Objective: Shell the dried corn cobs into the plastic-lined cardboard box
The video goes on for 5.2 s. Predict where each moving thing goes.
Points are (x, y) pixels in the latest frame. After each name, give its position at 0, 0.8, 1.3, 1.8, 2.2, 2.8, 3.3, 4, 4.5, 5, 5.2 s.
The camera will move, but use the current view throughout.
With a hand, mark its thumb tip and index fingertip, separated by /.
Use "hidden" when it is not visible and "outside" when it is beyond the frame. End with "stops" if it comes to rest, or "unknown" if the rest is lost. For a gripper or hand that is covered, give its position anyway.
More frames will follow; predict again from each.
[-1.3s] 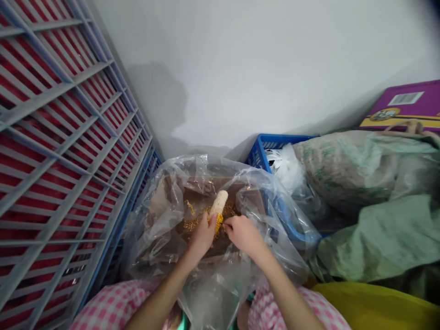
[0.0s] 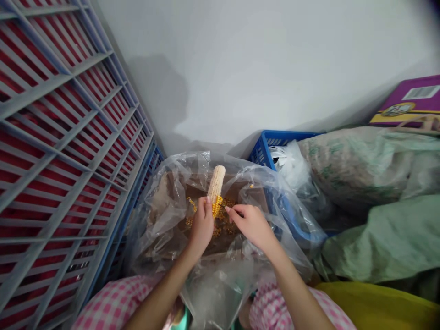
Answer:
dried corn cob: (215, 191) (218, 195) (214, 191) (211, 188) (215, 190) (206, 196) (210, 193) (209, 191) (215, 191) stops
left hand: (208, 200)/(212, 207) (213, 207)/(211, 204) (206, 199)/(209, 202) (208, 192)/(213, 200) (215, 200)/(211, 206) (204, 202)/(209, 213) (206, 198)/(213, 199) (206, 196)/(212, 201) (212, 199)/(215, 205) (218, 200)/(215, 207) (219, 203)/(215, 209)
right hand: (228, 208)/(231, 225) (224, 212)/(225, 228) (222, 204)/(217, 217) (225, 208)/(223, 217) (228, 212)/(227, 221) (217, 216)/(214, 222) (229, 205)/(226, 210) (226, 210)/(223, 215) (229, 209)/(226, 216) (233, 211)/(230, 217) (231, 212)/(230, 219)

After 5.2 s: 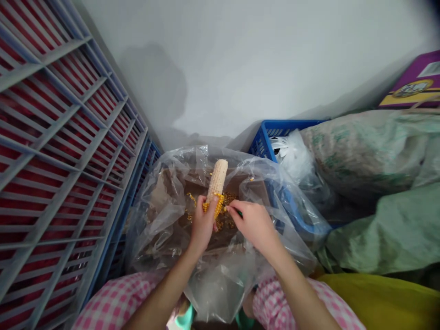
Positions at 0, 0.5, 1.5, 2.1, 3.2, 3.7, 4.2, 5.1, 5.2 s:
dried corn cob: (216, 186) (209, 190) (201, 192) (204, 187) (200, 186) (215, 192) (205, 188) (217, 193) (215, 194)
small green-handled screwdriver: (231, 208) hidden hidden (222, 208) (219, 206) (225, 210) (220, 196) (222, 199) (222, 199)
left hand: (217, 198)/(213, 205) (212, 198)/(209, 205) (201, 198)/(204, 204) (201, 194)/(205, 199) (196, 191)/(202, 198) (211, 196)/(211, 204) (202, 191)/(209, 195) (216, 199)/(217, 205) (214, 198)/(215, 204)
right hand: (230, 208)/(229, 215) (221, 208)/(218, 214) (216, 215)/(214, 214) (222, 207)/(218, 208) (219, 205)/(217, 213) (224, 212)/(224, 220) (221, 200)/(219, 208) (228, 212)/(229, 220) (225, 212)/(224, 218)

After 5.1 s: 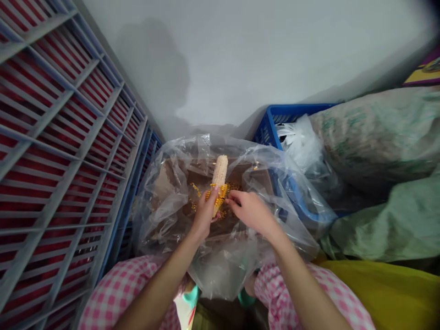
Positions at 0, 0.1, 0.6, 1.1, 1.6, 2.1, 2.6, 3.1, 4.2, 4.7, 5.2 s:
dried corn cob: (219, 182) (217, 182) (208, 177) (216, 177) (223, 178) (211, 183) (214, 177) (217, 176) (215, 179) (213, 181) (221, 186)
small green-handled screwdriver: (224, 188) (224, 188) (226, 189) (234, 192) (237, 193) (233, 193) (230, 194) (231, 195) (231, 190) (231, 192) (230, 195)
left hand: (218, 188)/(219, 194) (216, 187)/(217, 193) (207, 182)/(214, 185) (211, 181)/(216, 188) (218, 183)/(222, 192) (209, 185)/(216, 190) (210, 181)/(216, 188) (214, 183)/(216, 190) (206, 183)/(216, 187) (204, 188)/(211, 191) (213, 188)/(219, 196)
right hand: (230, 200)/(231, 208) (227, 200)/(226, 206) (226, 193)/(226, 199) (233, 192)/(234, 201) (235, 192)/(239, 203) (224, 191)/(221, 197) (228, 194)/(230, 203) (230, 195)/(231, 204) (231, 190)/(231, 197) (222, 199)/(221, 202) (230, 195)/(233, 203)

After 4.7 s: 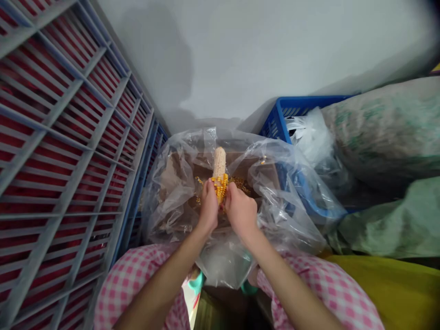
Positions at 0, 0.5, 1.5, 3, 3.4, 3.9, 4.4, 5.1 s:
dried corn cob: (219, 174) (227, 180) (224, 173) (242, 193) (243, 192) (237, 192) (246, 191) (246, 183)
left hand: (210, 181)/(217, 184) (219, 181)/(226, 189) (214, 177)/(226, 181) (235, 184)/(241, 194) (241, 184)/(244, 193) (234, 181)/(240, 192) (242, 187)/(242, 189) (245, 193)/(241, 192)
right hand: (229, 193)/(227, 195) (237, 188)/(239, 196) (247, 177)/(244, 182) (243, 171)/(246, 175) (244, 169)/(246, 173) (240, 165)/(240, 168) (251, 164)/(252, 168) (247, 166)/(250, 171)

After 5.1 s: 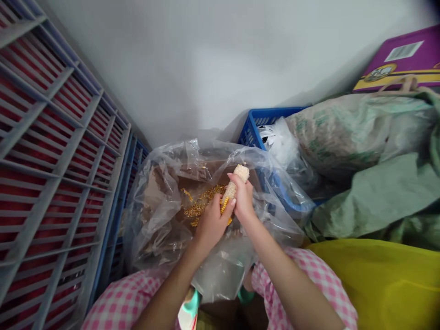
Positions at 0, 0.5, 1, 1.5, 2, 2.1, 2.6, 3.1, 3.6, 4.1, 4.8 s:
dried corn cob: (231, 191) (231, 192) (231, 193) (233, 193) (231, 203) (231, 203) (226, 204) (237, 190) (237, 187) (234, 189) (234, 193)
left hand: (230, 201)/(227, 200) (227, 200)/(227, 206) (227, 202)/(229, 205) (235, 206)/(229, 205) (219, 194)/(227, 212) (215, 192)/(226, 206) (219, 196)/(227, 210) (233, 204)/(225, 192) (228, 201)/(229, 201) (220, 200)/(224, 205) (228, 199)/(231, 203)
right hand: (230, 175)/(233, 179) (229, 177)/(231, 180) (227, 177)/(230, 178) (231, 174)/(234, 177) (230, 178)/(234, 180) (231, 178)/(234, 180) (223, 182)/(226, 182) (236, 172)/(239, 174) (236, 171)/(240, 172) (233, 175)/(236, 176) (233, 175)/(233, 176)

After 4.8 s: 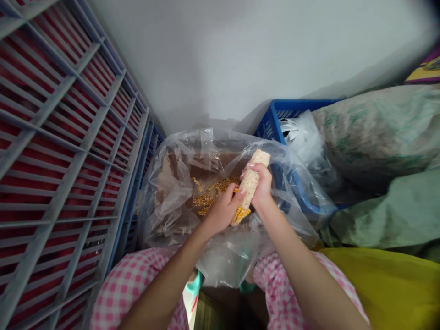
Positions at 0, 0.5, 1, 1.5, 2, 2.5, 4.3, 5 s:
dried corn cob: (250, 185) (252, 187) (250, 180) (246, 187) (254, 180) (250, 182) (210, 169) (208, 167)
left hand: (243, 191)/(245, 195) (227, 182)/(231, 182) (242, 191)/(241, 199) (231, 181)/(234, 190) (242, 188)/(242, 195) (231, 179)/(242, 187) (218, 173)/(219, 176) (214, 170)/(213, 175)
right hand: (251, 166)/(250, 168) (256, 167)/(252, 166) (246, 162)/(250, 167) (251, 165)/(250, 166) (259, 161)/(258, 166) (258, 158)/(257, 164) (245, 165)/(243, 166) (233, 187)/(230, 194)

